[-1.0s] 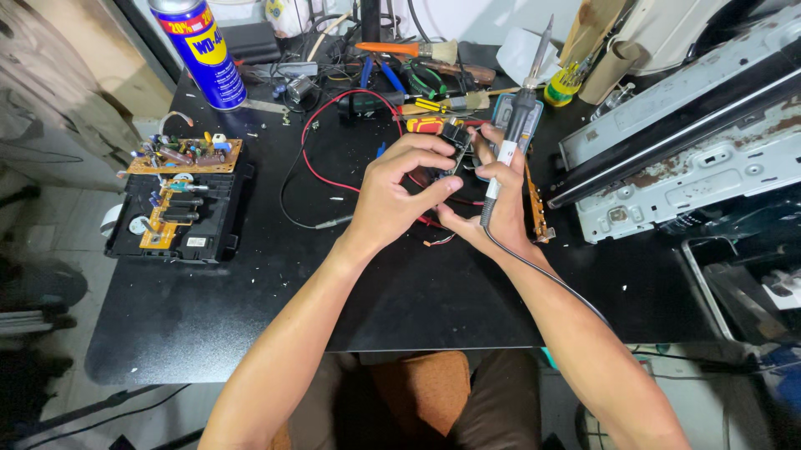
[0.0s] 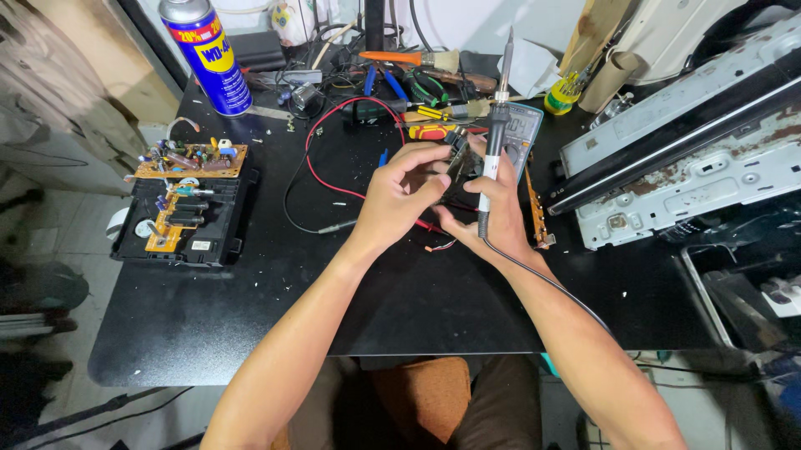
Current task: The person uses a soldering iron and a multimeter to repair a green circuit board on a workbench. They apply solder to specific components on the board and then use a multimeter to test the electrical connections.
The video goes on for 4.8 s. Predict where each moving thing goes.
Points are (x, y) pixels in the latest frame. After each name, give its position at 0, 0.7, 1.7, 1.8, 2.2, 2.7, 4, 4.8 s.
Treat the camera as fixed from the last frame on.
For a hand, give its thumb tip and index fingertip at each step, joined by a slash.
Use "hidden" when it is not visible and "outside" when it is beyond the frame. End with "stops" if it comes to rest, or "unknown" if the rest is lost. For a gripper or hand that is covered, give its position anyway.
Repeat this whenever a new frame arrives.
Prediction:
green circuit board: (458, 160) (450, 180) (450, 179) (448, 178) (431, 147) (438, 118) (510, 15) (510, 14)
soldering iron with white and black handle: (496, 140) (487, 143) (488, 142) (486, 140) (483, 153) (547, 115) (645, 8) (635, 9)
left hand: (446, 181)/(449, 150) (429, 171)/(440, 149) (426, 167)/(437, 150) (424, 165)/(432, 148) (398, 145)/(401, 127) (395, 117)/(407, 92) (437, 12)/outside (439, 17)/outside
right hand: (437, 207)/(473, 181) (436, 213)/(466, 187) (435, 213)/(466, 184) (436, 211)/(466, 181) (487, 189)/(498, 142) (543, 132)/(560, 103) (690, 1)/(676, 2) (677, 6)/(665, 6)

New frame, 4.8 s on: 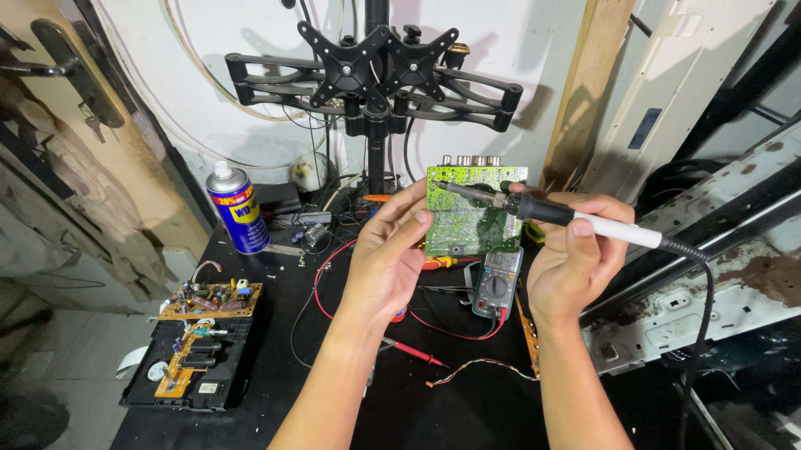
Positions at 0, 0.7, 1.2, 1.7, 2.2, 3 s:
soldering iron with white and black handle: (559, 215) (558, 218) (567, 219) (579, 223) (576, 217) (535, 189)
left hand: (424, 215)/(434, 181) (423, 215)/(431, 183) (422, 215)/(430, 181) (420, 215)/(429, 181) (423, 216)/(432, 183) (455, 236)/(455, 197)
right hand: (585, 218)/(581, 211) (582, 226)/(578, 216) (595, 224)/(587, 217) (608, 231)/(603, 220) (607, 228)/(601, 217) (471, 243)/(522, 197)

